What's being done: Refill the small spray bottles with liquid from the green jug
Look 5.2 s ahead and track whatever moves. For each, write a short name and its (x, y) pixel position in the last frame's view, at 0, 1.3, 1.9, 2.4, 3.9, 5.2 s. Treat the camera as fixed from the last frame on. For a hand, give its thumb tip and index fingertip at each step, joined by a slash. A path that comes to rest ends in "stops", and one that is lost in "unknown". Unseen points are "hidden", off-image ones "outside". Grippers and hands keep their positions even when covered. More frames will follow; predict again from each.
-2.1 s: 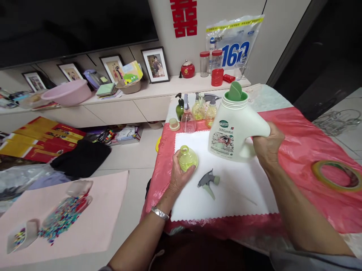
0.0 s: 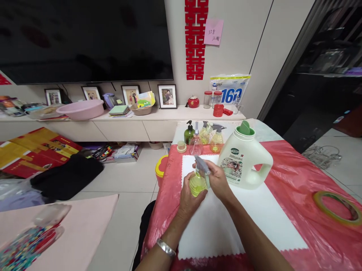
grey trigger spray head with tube: (202, 166) (201, 172) (202, 172) (202, 172) (204, 175) (205, 175)
right hand: (199, 168)/(196, 162) (199, 175)/(195, 166) (199, 176)/(195, 167) (198, 175)/(195, 167) (201, 180)/(198, 169) (201, 182)/(198, 172)

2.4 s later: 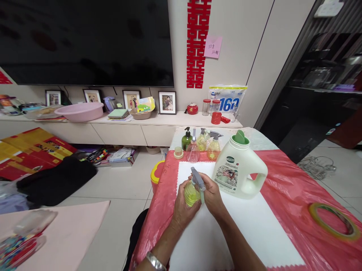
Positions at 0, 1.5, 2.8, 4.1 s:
ribbed yellow spray bottle: (192, 194) (193, 197) (194, 197) (189, 167)
grey trigger spray head with tube: (197, 179) (198, 183) (200, 182) (194, 154)
left hand: (199, 198)/(189, 181) (203, 201)/(193, 181) (201, 202)/(193, 182) (196, 173)/(186, 162)
right hand: (194, 183)/(191, 174) (196, 188)/(194, 176) (196, 190)/(193, 179) (261, 173)/(270, 160)

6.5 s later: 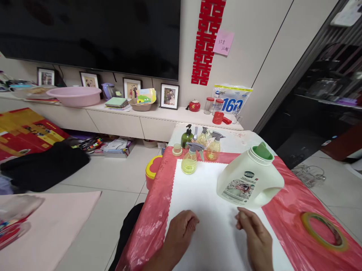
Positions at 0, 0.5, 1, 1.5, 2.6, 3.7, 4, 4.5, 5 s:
left hand: (194, 218)/(197, 228) (193, 216)/(193, 229) (190, 217)/(190, 254) (192, 211)/(190, 241) (195, 220)/(194, 249) (197, 219)/(196, 251) (193, 191)/(189, 183) (197, 155)/(193, 148) (195, 159)/(195, 157)
right hand: (241, 214)/(239, 210) (200, 221)/(199, 234) (226, 233)/(218, 257) (215, 215)/(214, 243) (216, 224)/(206, 253) (216, 221)/(207, 249) (212, 219)/(205, 233) (212, 226)/(204, 233) (206, 226)/(199, 234)

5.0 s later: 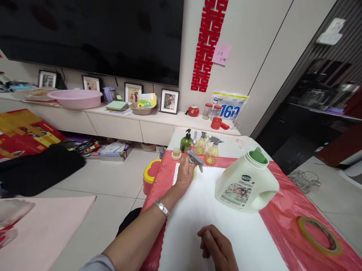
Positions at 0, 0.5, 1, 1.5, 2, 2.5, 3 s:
ribbed yellow spray bottle: (192, 169) (208, 219) (208, 222) (203, 217) (214, 221) (208, 217) (200, 206)
grey trigger spray head with tube: (195, 159) (214, 208) (214, 209) (190, 153) (183, 167) stops
left hand: (194, 163)/(194, 161) (210, 207)/(212, 200) (212, 209)/(215, 202) (192, 157)/(188, 158) (189, 167)/(184, 173) (218, 232)/(211, 197) (209, 216)/(203, 193)
right hand: (206, 229)/(197, 238) (202, 227)/(211, 206) (197, 217)/(203, 197) (196, 225)/(208, 200) (205, 228)/(221, 205) (200, 223)/(211, 200) (270, 198)/(278, 187)

